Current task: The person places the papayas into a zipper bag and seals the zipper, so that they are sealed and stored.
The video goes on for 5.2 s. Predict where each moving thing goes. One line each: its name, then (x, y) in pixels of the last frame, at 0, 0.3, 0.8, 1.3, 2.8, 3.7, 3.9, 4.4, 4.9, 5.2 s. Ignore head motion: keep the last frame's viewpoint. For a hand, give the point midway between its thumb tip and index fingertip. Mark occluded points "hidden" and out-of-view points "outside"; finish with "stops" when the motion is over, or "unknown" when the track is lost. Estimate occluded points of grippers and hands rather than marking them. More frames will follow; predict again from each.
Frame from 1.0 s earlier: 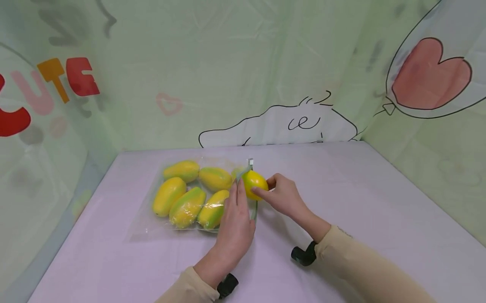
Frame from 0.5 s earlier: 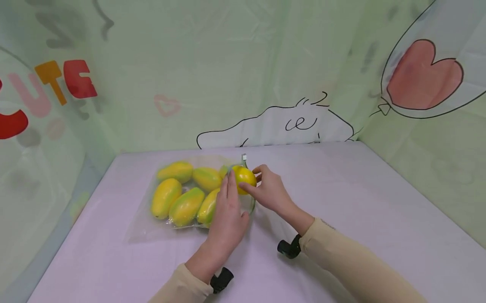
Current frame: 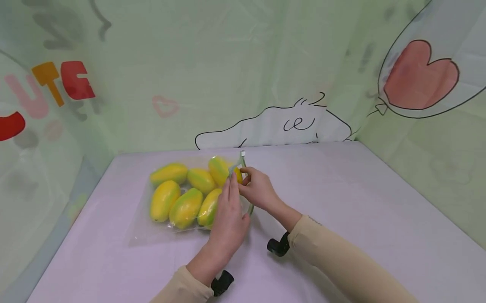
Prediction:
clear plastic zipper bag: (193, 198) (191, 200) (192, 200) (192, 201) (195, 202) (202, 201) stops
left hand: (252, 193) (253, 196) (254, 199) (260, 205) (267, 211) (257, 162) (257, 163) (258, 163) (254, 159) (252, 157)
right hand: (247, 176) (247, 179) (258, 183) (276, 169) (262, 167) (261, 165) (261, 164) (261, 165) (260, 175) (260, 184)

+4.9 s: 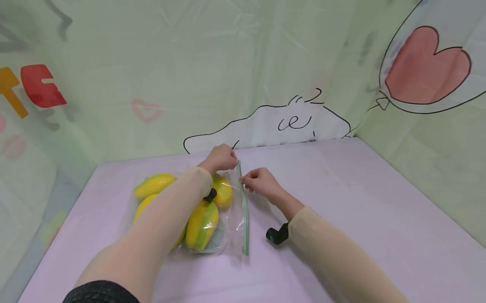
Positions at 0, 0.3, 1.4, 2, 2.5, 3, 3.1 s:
left hand: (247, 164) (245, 162) (240, 156) stops
right hand: (253, 182) (254, 192) (258, 227) (264, 240) (267, 249) (264, 245) (258, 221)

